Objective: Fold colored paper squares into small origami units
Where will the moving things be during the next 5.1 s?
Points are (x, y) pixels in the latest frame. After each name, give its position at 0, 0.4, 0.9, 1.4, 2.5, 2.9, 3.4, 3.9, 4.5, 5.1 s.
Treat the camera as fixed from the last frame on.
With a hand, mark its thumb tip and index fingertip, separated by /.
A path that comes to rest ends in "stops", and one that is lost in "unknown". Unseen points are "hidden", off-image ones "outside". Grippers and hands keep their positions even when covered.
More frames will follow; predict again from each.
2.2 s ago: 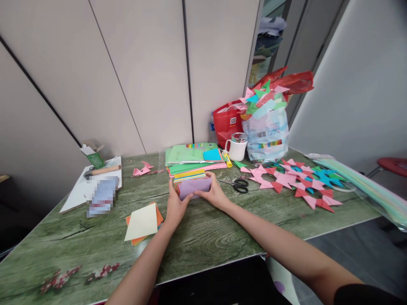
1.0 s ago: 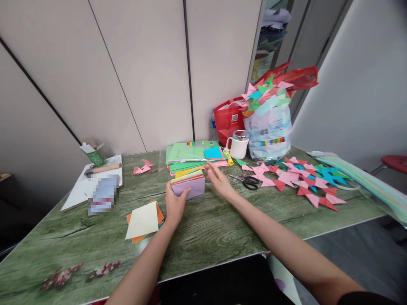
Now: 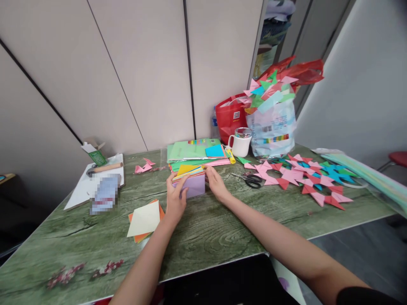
left hand: (186, 187)/(189, 175) (184, 186)/(189, 175) (181, 182)/(171, 171) (181, 190)/(181, 185) (171, 185)/(168, 181) (171, 185)/(167, 181) (170, 184)/(167, 180) (171, 182)/(168, 179) (188, 188)/(168, 171) (178, 191)/(183, 186)
right hand: (207, 168)/(200, 166) (206, 170)/(202, 167) (197, 182)/(198, 169) (202, 184)/(204, 175) (195, 203)/(191, 186) (197, 204)/(192, 187) (194, 195)/(192, 190) (197, 182)/(193, 183) (194, 190)/(189, 188) (193, 197)/(191, 194)

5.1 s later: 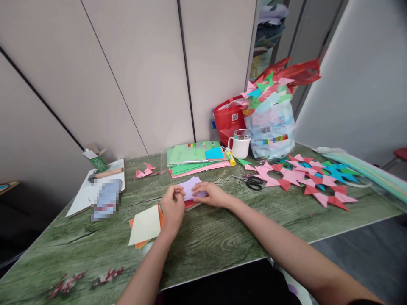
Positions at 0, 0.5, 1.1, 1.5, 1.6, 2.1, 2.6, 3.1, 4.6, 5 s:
stack of colored paper squares with purple top: (191, 191) (192, 190) (192, 191) (192, 195) (191, 195) (193, 203) stops
red paper square: (191, 203) (193, 195) (193, 193) (177, 178) (172, 176) (181, 181) (188, 179) (187, 181) (193, 187) (192, 188)
left hand: (178, 195)/(183, 190) (195, 205)/(195, 199) (190, 198)/(194, 200) (160, 186)/(161, 182) (159, 185)/(158, 181) (175, 187)/(179, 184) (187, 190)/(189, 184) (195, 192)/(174, 172) (188, 188)/(182, 178) (185, 187)/(181, 177)
right hand: (194, 201)/(192, 198) (200, 181)/(201, 189) (201, 181)/(200, 185) (199, 185)/(198, 188) (196, 189)/(197, 192) (194, 193)/(200, 181) (199, 188)/(191, 177) (197, 190)/(189, 186) (198, 186)/(195, 180) (196, 186)/(195, 182)

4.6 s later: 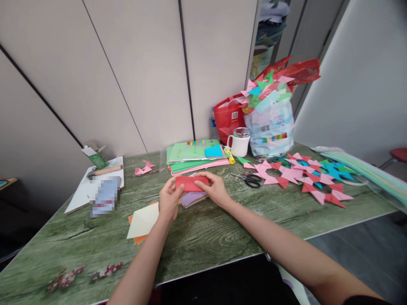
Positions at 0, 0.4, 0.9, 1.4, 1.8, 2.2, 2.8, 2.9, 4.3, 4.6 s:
left hand: (187, 184)/(181, 175) (184, 183)/(180, 174) (184, 183)/(179, 172) (183, 183)/(180, 175) (183, 183)/(180, 175) (184, 184)/(182, 177) (185, 184)/(182, 176) (186, 184)/(182, 177) (195, 189)/(190, 183) (194, 188)/(191, 185)

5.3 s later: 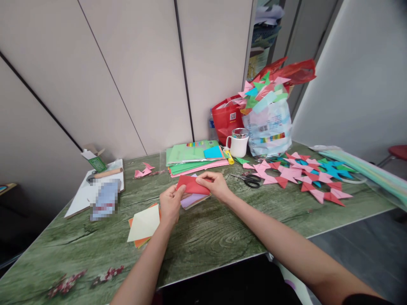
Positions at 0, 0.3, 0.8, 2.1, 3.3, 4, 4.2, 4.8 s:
left hand: (187, 186)/(187, 186) (188, 186)/(189, 185) (197, 191)/(198, 198) (205, 195)/(208, 203) (194, 187)/(195, 204) (189, 186)/(194, 199) (187, 185)/(192, 198) (187, 186)/(191, 194)
right hand: (197, 180)/(197, 182) (198, 179)/(198, 180) (197, 182)/(197, 183) (196, 182)/(197, 183) (198, 180)/(198, 181) (193, 192)/(194, 175) (193, 191)/(195, 176) (195, 185)/(197, 171)

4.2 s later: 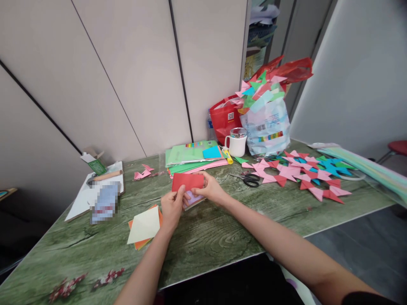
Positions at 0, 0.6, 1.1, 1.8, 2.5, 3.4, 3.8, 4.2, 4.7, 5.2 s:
left hand: (185, 186)/(191, 199) (186, 187)/(190, 195) (190, 192)/(182, 187) (182, 186)/(176, 176) (180, 186)/(175, 184) (182, 187)/(179, 180) (185, 188)/(182, 184) (190, 191)/(183, 186) (182, 187)/(178, 181) (179, 187)/(176, 179)
right hand: (192, 191)/(193, 177) (194, 186)/(196, 172) (194, 190)/(196, 173) (196, 186)/(197, 173) (195, 189)/(195, 178) (198, 175)/(195, 184) (192, 191)/(190, 187) (192, 201)/(190, 184) (194, 187)/(193, 180) (197, 184)/(194, 170)

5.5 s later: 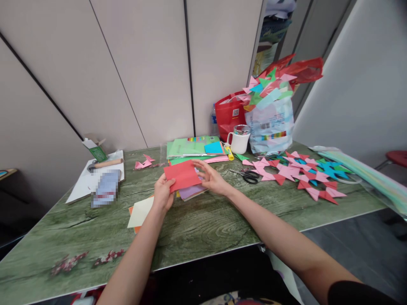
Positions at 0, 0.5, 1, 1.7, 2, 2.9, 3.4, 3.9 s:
red paper square: (182, 175) (190, 175) (189, 176) (189, 179) stops
left hand: (178, 179)/(176, 171) (178, 174)/(188, 170) (190, 181)/(185, 171) (188, 182)/(186, 175) stops
right hand: (198, 186)/(191, 164) (195, 179)/(195, 176) (194, 181)/(196, 163) (194, 180)/(193, 172) (194, 180)/(193, 173) (194, 178)/(193, 174) stops

